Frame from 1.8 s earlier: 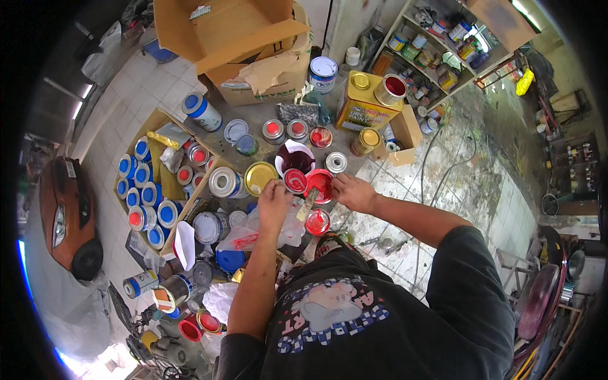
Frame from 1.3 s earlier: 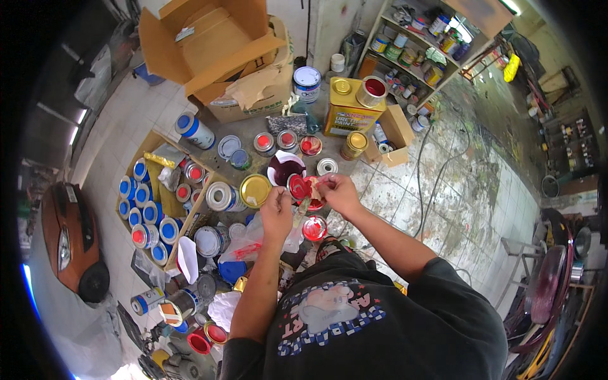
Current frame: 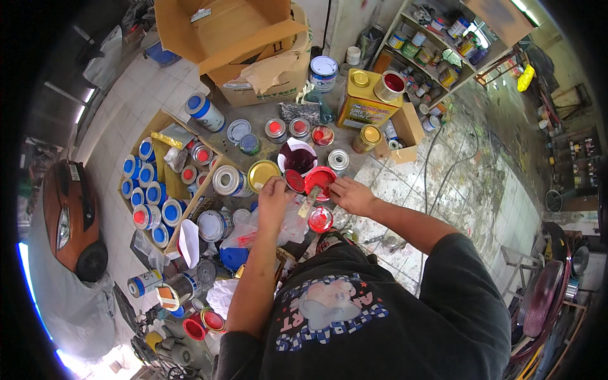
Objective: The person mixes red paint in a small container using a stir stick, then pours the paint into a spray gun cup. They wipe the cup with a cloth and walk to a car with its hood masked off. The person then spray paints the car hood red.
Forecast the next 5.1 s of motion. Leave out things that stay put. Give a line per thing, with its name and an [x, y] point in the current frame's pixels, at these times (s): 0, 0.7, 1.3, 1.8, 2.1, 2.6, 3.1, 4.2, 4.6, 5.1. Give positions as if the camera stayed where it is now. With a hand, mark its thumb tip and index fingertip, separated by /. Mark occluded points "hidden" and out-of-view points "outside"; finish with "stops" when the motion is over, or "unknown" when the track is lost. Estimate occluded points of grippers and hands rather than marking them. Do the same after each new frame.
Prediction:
small round metal lid with red-coated underside: [295, 180] [300, 170] [336, 105] [354, 84] stops
small silver can of dark red paint: [391, 86] [391, 86] [392, 87] [397, 128] [371, 150] [340, 163] [331, 171] stops
left hand: [281, 180]/[288, 184] [280, 177]/[286, 175] [309, 116]/[313, 117] [333, 92]/[336, 93] [334, 92]/[333, 93] [273, 151]/[277, 148] [304, 209]/[296, 205] [313, 241]/[303, 238] stops
right hand: [338, 200]/[335, 195] [343, 138]/[342, 135] [375, 98]/[405, 82] [378, 142]/[404, 120] [363, 165]/[377, 137] [353, 172]/[336, 153] [349, 172]/[328, 161] stops

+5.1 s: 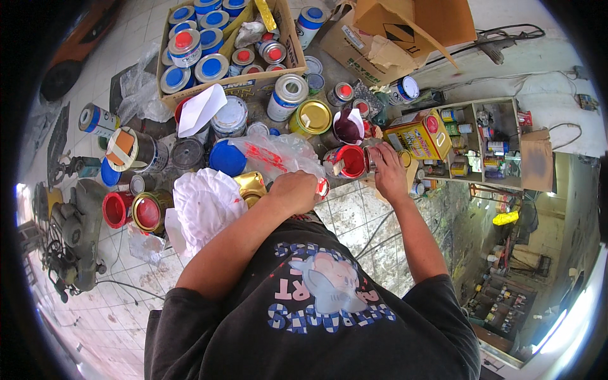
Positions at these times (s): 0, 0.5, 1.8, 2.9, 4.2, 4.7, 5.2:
small silver can of dark red paint: [374, 158] [374, 158] [373, 158] [373, 159] [375, 167] [414, 163] [452, 147]
left hand: [316, 198]/[305, 192] [316, 200]/[305, 192] [315, 202]/[306, 195] [319, 207]/[309, 197] [334, 150]/[325, 152] [394, 96]/[389, 111] [417, 109]/[413, 108]
right hand: [380, 170]/[371, 148] [379, 169]/[370, 148] [380, 169]/[369, 148] [379, 168]/[369, 148] [363, 179]/[381, 155] [398, 174]/[411, 161] [432, 150]/[451, 150]

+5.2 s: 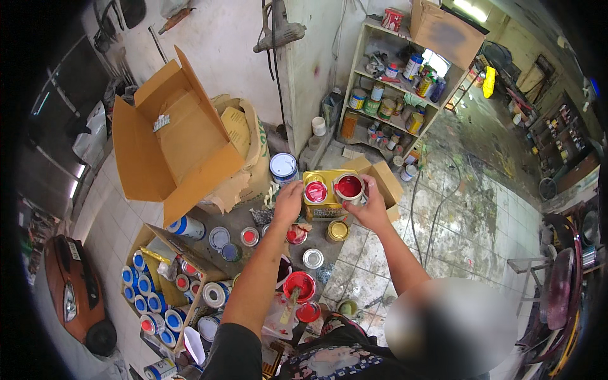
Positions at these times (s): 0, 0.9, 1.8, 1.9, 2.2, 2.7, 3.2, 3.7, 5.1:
small round metal lid with red-coated underside: [315, 191] [313, 187] [340, 187] stops
flat wooden stir stick with red tip: [292, 304] [292, 304] [292, 304] [292, 304] [302, 300] [325, 280] [321, 270] [311, 271] [309, 269]
left hand: [299, 185]/[300, 182] [302, 185]/[304, 189] [256, 249]/[251, 234] [245, 259]/[240, 248] [279, 319]/[277, 313] [319, 299]/[286, 283] [317, 295]/[287, 282] stops
right hand: [344, 204]/[359, 177] [335, 205]/[353, 180] [325, 269]/[329, 253] [316, 291]/[315, 279] [301, 309]/[299, 299] [321, 280]/[319, 276] [318, 271]/[315, 269] [309, 276]/[309, 275] [308, 278]/[308, 278]

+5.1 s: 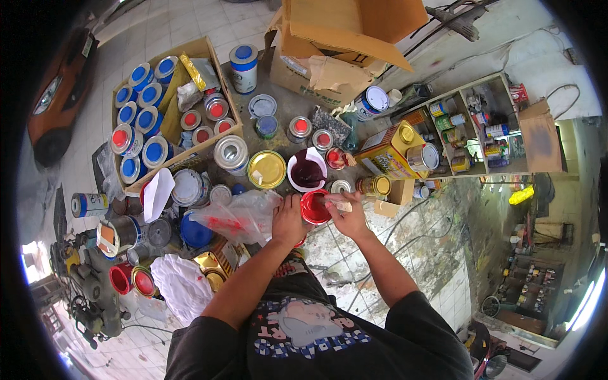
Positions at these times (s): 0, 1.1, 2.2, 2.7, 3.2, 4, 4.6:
flat wooden stir stick with red tip: [338, 198] [337, 200] [334, 200] [331, 212] [356, 217] [351, 217] [332, 203]
right hand: [328, 205]/[328, 204] [328, 201]/[328, 197] [326, 203]/[325, 196] [325, 212]/[324, 204] [381, 215]/[373, 213] [360, 217]/[355, 213] [326, 204]/[326, 201]

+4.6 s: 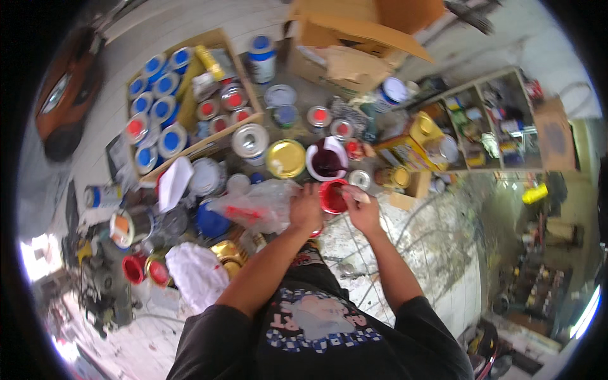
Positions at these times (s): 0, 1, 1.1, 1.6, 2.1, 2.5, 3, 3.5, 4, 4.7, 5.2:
flat wooden stir stick with red tip: [352, 194] [356, 191] [355, 191] [354, 192] [367, 191] [368, 189] [373, 191] [360, 192] [384, 204] [409, 209] [404, 213]
open red paint can with blue and white label: [134, 268] [134, 268] [134, 268] [134, 268] [134, 268] [134, 268] [138, 261] [103, 279] [211, 193] [349, 203] [338, 207]
left hand: [327, 217]/[318, 189] [328, 218]/[315, 189] [328, 218]/[316, 190] [327, 218]/[315, 190] [327, 238]/[315, 223] [133, 278]/[113, 274] [153, 264]/[126, 253] [109, 280]/[82, 289] [235, 226]/[186, 177] [349, 231]/[360, 179] [340, 235]/[348, 183]
right hand: [345, 195]/[345, 192] [348, 191]/[348, 191] [348, 190]/[347, 189] [348, 191]/[347, 190] [358, 190]/[361, 183] [362, 189]/[365, 181] [373, 194]/[374, 186] [358, 191]/[356, 187] [405, 205]/[398, 200] [410, 210]/[405, 198] [441, 214]/[428, 205]

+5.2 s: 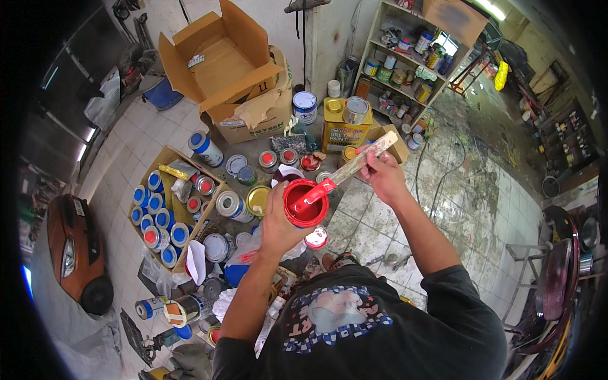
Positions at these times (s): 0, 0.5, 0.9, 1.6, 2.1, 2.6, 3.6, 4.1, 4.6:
flat wooden stir stick with red tip: [344, 172] [347, 174] [351, 172] [335, 184] [328, 185] [324, 184] [319, 189] [319, 195] [320, 190]
open red paint can with blue and white label: [305, 204] [308, 204] [293, 210] [290, 208] [291, 204] [292, 205] [290, 206] [279, 206] [260, 213]
left hand: [316, 221]/[288, 182] [319, 221]/[291, 182] [305, 224]/[279, 190] [299, 221]/[283, 187] [299, 220]/[288, 182] [299, 220]/[292, 183] [298, 222]/[284, 184] [296, 222]/[269, 184] [283, 230]/[240, 195]
right hand: [370, 150]/[357, 153] [378, 152]/[363, 152] [373, 160]/[365, 158] [336, 181]/[333, 180] [326, 184]/[325, 181] [322, 185]/[322, 182] [317, 192]/[319, 190] [317, 196]/[320, 196] [314, 197]/[315, 197]

